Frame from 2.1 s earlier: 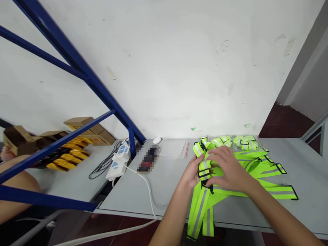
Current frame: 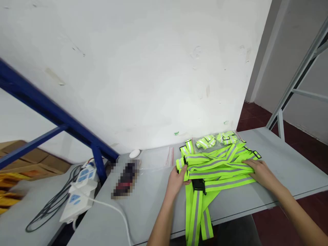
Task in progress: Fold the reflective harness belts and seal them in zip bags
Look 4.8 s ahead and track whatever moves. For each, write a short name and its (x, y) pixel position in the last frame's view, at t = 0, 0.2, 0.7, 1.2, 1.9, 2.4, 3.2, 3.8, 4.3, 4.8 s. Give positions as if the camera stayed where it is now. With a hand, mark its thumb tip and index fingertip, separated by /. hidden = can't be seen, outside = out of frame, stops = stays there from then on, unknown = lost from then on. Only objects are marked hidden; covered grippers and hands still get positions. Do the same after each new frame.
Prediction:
neon reflective harness belt: (215, 166) (215, 167) (212, 167) (209, 163) (211, 164) (208, 169) (221, 174) (241, 153) (230, 156) (209, 174)
left hand: (189, 164)/(186, 163) (188, 165)/(184, 164) (183, 171)/(183, 169) (184, 171)/(183, 169) (185, 172)/(185, 174) (186, 181)/(190, 187) (216, 176)/(214, 168) (236, 162)/(243, 155) (231, 143)/(232, 148) (200, 158)/(210, 154)
right hand: (252, 170)/(242, 162) (247, 173)/(244, 162) (227, 148)/(231, 147) (235, 136)/(238, 139) (193, 181)/(191, 167) (194, 191)/(186, 180) (220, 176)/(218, 167) (244, 140)/(240, 140) (236, 166)/(233, 159) (211, 191)/(208, 187)

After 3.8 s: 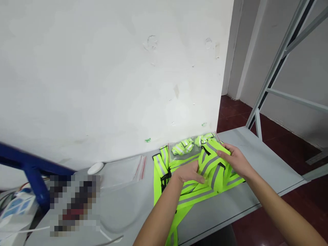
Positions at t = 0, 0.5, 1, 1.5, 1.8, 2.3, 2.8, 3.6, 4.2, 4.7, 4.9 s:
neon reflective harness belt: (214, 166) (199, 174) (182, 192) (174, 196) (170, 198) (171, 196) (176, 198) (179, 190) (180, 208) (191, 209) (182, 206)
left hand: (205, 181)/(217, 167) (202, 156)/(203, 161) (172, 172)/(184, 166) (160, 213)/(169, 200) (167, 221)/(173, 196) (168, 187)/(175, 195) (178, 189)/(179, 189) (177, 187)/(178, 181) (177, 214)/(179, 199) (193, 215)/(193, 196) (189, 206)/(191, 195)
right hand: (217, 152)/(214, 149) (202, 190)/(200, 179) (181, 215)/(179, 208) (176, 215)/(173, 211) (172, 212)/(172, 204) (177, 211)/(170, 213) (177, 214)/(173, 212) (183, 203)/(193, 176) (192, 181)/(186, 189) (205, 177)/(187, 166) (192, 221)/(179, 200)

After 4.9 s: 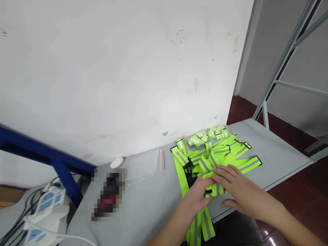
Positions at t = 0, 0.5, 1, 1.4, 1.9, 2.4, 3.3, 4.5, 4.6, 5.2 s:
neon reflective harness belt: (213, 180) (215, 175) (212, 180) (211, 185) (203, 167) (204, 164) (198, 183) (200, 182) (200, 182) (202, 185)
left hand: (219, 180)/(218, 173) (213, 157)/(220, 163) (213, 158)/(217, 160) (213, 157)/(222, 158) (200, 140)/(206, 144) unknown
right hand: (223, 191)/(211, 176) (225, 178)/(211, 171) (221, 189)/(206, 185) (212, 207)/(203, 196) (204, 180)/(205, 178) (200, 176)/(204, 174) (196, 190)/(200, 187) (198, 193)/(199, 165) (199, 195)/(196, 169) (208, 204)/(197, 190)

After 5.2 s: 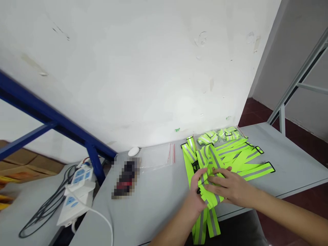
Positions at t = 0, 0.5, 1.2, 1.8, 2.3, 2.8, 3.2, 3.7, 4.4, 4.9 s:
neon reflective harness belt: (211, 181) (213, 186) (217, 180) (212, 168) (208, 178) (205, 185) (198, 179) (179, 176) (185, 186) (205, 169)
right hand: (215, 200)/(205, 184) (214, 202)/(207, 187) (214, 183)/(220, 180) (218, 165)/(216, 158) (216, 187)/(206, 172) (211, 195)/(200, 183) (200, 178)/(203, 168) (177, 154)/(178, 159) (188, 189)/(187, 168) (203, 160)/(202, 153)

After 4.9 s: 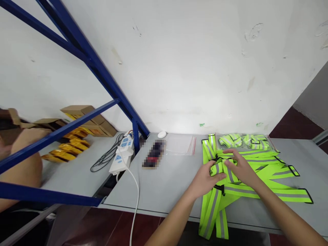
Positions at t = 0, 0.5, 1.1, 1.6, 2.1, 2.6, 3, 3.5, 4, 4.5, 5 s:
neon reflective harness belt: (224, 170) (219, 165) (217, 171) (230, 162) (231, 170) (262, 179) (237, 186) (241, 191) (241, 191) (223, 176) (214, 174)
clear zip bag: (180, 146) (180, 146) (180, 146) (178, 146) (175, 144) (233, 154) (234, 155) (233, 158) (233, 149) stops
left hand: (226, 177)/(219, 163) (219, 167)/(211, 160) (218, 176)/(216, 168) (190, 148)/(187, 148) (184, 147)/(187, 148) (224, 173)/(226, 174) (222, 169)/(225, 169) (226, 173)/(228, 171) unknown
right hand: (224, 160)/(223, 154) (217, 166)/(223, 150) (214, 167)/(216, 158) (226, 162)/(228, 154) (234, 172)/(230, 162) (257, 174)/(268, 170) (236, 188)/(239, 181) (242, 194)/(240, 184) (234, 207)/(231, 191) (253, 188)/(245, 181) (224, 184)/(229, 180)

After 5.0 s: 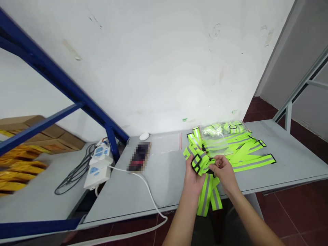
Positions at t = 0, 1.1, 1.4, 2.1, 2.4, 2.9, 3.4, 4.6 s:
neon reflective harness belt: (200, 159) (229, 163) (249, 159) (230, 163) (227, 166) (231, 158) (229, 152) (225, 149)
clear zip bag: (214, 138) (214, 138) (215, 137) (213, 139) (213, 140) (218, 136) (225, 134) (215, 137)
left hand: (194, 153)/(199, 150) (227, 166)/(223, 153) (222, 156)/(224, 145) (216, 155)/(219, 156) (218, 153)/(220, 155) (221, 151)/(227, 150) (220, 152)/(217, 144) (221, 153)/(220, 159)
right hand: (209, 164)/(213, 161) (230, 170)/(231, 162) (248, 165)/(252, 159) (239, 170)/(232, 166) (237, 173)/(229, 171) (235, 163)/(231, 160) (230, 158)/(230, 154) (227, 154)/(224, 145)

